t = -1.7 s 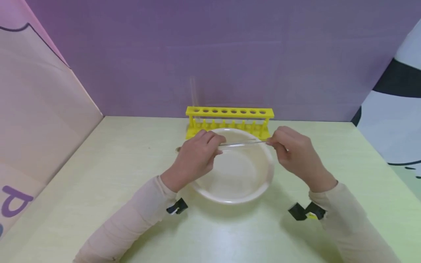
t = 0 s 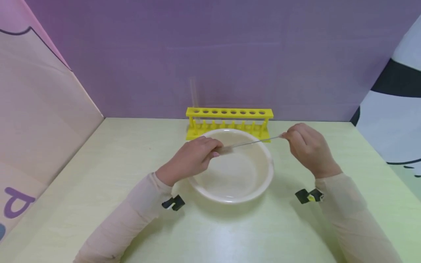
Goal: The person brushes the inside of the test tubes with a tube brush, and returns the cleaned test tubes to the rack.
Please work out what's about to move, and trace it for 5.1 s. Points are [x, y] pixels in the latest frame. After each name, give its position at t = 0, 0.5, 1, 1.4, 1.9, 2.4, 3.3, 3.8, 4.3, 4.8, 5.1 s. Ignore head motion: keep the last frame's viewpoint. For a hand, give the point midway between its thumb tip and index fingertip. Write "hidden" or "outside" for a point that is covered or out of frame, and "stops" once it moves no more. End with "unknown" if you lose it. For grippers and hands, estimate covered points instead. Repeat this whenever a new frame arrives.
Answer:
clear glass test tube: [212, 150] [210, 153] [207, 153] [205, 154] [203, 155] [202, 155] [198, 155] [195, 155] [192, 155] stops
wire-handled tube brush: [245, 144] [249, 144] [251, 146] [254, 146] [257, 147] [260, 148] [264, 147] [270, 148] [276, 149] [280, 149] [285, 148]
left hand: [221, 152] [219, 153] [217, 155] [215, 155] [212, 155] [210, 156] [205, 155] [202, 155] [199, 155] stops
right hand: [289, 136] [292, 136] [298, 139] [304, 140] [308, 141] [310, 142] [317, 141] [323, 143] [329, 144] [336, 145] [341, 144]

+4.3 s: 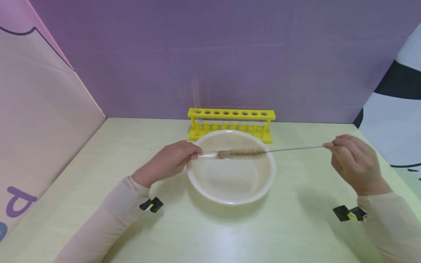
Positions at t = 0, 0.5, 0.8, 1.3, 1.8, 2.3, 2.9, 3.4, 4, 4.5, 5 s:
wire-handled tube brush: [278, 150] [282, 150] [287, 149] [291, 148] [288, 148] [287, 149] [284, 148] [280, 149] [268, 150] [262, 151] [257, 155]
right hand: [332, 146] [339, 147] [344, 146] [351, 145] [346, 145] [344, 147] [341, 148] [336, 149] [319, 152] [312, 157] [306, 164]

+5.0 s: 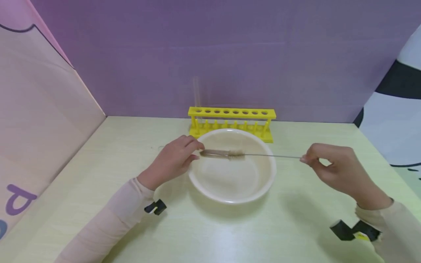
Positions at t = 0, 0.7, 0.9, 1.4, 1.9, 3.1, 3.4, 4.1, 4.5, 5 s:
clear glass test tube: [194, 152] [197, 152] [197, 152] [199, 152] [200, 153] [204, 153] [207, 154] stops
wire-handled tube brush: [257, 155] [251, 153] [249, 154] [245, 153] [239, 153] [226, 153] stops
left hand: [201, 153] [204, 154] [205, 154] [206, 154] [209, 155] [216, 153] [218, 154] stops
right hand: [306, 164] [301, 162] [297, 161] [293, 160] [286, 157] [262, 156] [259, 157] stops

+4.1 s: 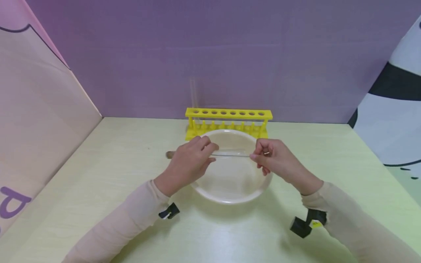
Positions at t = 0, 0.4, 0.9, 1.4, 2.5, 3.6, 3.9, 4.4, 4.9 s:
clear glass test tube: [204, 154] [204, 154] [206, 156] [206, 157] [202, 158] [194, 161] [192, 162] [190, 163] [184, 163]
wire-handled tube brush: [219, 155] [220, 155] [222, 155] [222, 156] [227, 154] [239, 154] [241, 154] [246, 155] [250, 154]
left hand: [216, 155] [216, 154] [218, 155] [219, 156] [216, 157] [210, 162] [209, 162] [206, 163] [200, 163]
right hand: [255, 159] [255, 159] [255, 158] [256, 159] [267, 152] [284, 150] [287, 149] [293, 150] [299, 149]

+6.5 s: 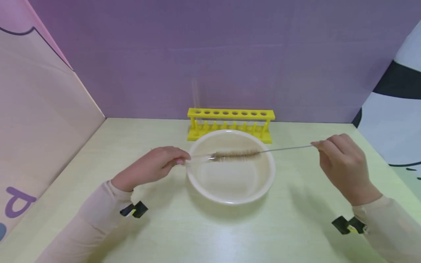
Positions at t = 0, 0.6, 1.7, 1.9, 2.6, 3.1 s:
clear glass test tube: [177, 160] [175, 157] [175, 141] [175, 129] [196, 98] [203, 86]
wire-handled tube brush: [267, 151] [270, 151] [252, 161] [252, 161] [247, 162] [244, 162]
left hand: [187, 162] [183, 159] [182, 140] [182, 129] [197, 98] [205, 83]
right hand: [319, 145] [320, 147] [290, 158] [288, 159] [285, 159] [282, 159]

